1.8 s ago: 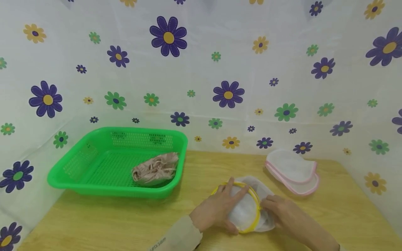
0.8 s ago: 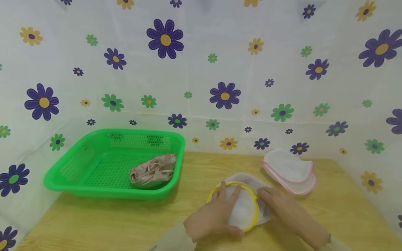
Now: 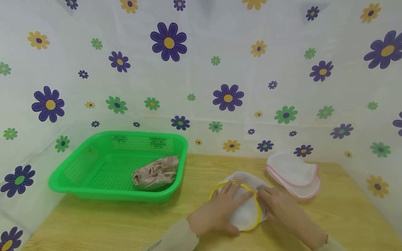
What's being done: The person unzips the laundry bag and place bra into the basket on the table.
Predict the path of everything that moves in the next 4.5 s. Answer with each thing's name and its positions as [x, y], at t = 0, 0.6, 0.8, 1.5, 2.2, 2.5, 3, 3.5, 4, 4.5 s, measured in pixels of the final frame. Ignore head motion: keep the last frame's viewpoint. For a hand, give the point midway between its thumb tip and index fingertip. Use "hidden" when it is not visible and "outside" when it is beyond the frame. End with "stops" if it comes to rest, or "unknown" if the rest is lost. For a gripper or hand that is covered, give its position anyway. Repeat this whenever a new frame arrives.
right hand: [248, 194] [251, 197] [252, 198] [252, 199] [254, 202] [254, 202] [254, 202] [254, 202] [257, 205] [256, 206]

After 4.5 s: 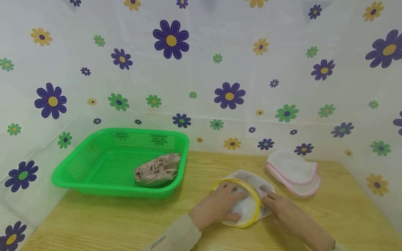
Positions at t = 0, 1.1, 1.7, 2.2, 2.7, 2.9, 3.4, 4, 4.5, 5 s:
white mesh laundry bag with yellow trim: [245, 198] [244, 203] [241, 198] [241, 199] [241, 197] [242, 193] [237, 186] [241, 185] [238, 192] [235, 195]
left hand: [236, 200] [236, 205] [230, 205] [230, 205] [230, 203] [229, 198] [238, 194] [235, 193] [240, 176] [238, 179]
right hand: [256, 203] [253, 190] [248, 189] [249, 191] [254, 191] [253, 187] [249, 185] [248, 188] [246, 187] [250, 187]

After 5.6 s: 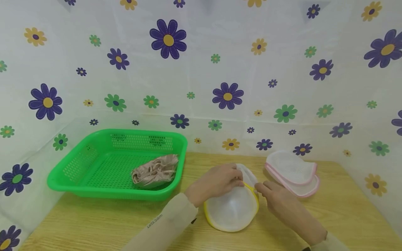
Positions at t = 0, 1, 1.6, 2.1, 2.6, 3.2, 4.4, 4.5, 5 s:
white mesh laundry bag with yellow trim: [232, 199] [231, 199] [229, 197] [229, 196] [230, 195] [230, 188] [230, 184] stops
left hand: [234, 180] [231, 180] [228, 178] [227, 177] [231, 175] [233, 192] [231, 186] stops
right hand: [253, 188] [253, 190] [254, 193] [254, 194] [249, 193] [243, 190] [245, 192] stops

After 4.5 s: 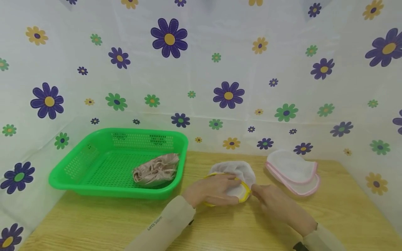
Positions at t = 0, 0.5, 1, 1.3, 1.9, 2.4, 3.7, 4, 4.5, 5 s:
right hand: [245, 192] [245, 193] [245, 195] [246, 196] [245, 198] [243, 200] [243, 199] [247, 194] [246, 194] [246, 197]

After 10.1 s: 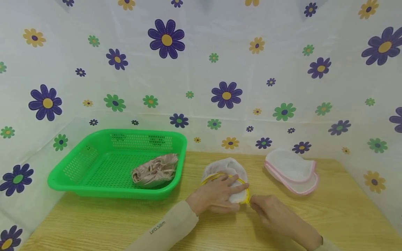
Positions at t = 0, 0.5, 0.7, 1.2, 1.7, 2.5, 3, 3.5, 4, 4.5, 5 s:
white mesh laundry bag with yellow trim: [226, 183] [226, 184] [226, 183] [226, 183] [226, 184] [234, 186] [236, 186] [238, 186] [245, 185] [247, 184] [250, 184]
left hand: [236, 190] [236, 190] [236, 190] [237, 191] [237, 191] [223, 172] [214, 177] [220, 180] [217, 177] [209, 173] [217, 178]
right hand: [243, 203] [242, 204] [241, 205] [240, 207] [239, 206] [253, 200] [246, 193] [240, 205] [265, 197] [275, 210] [245, 187]

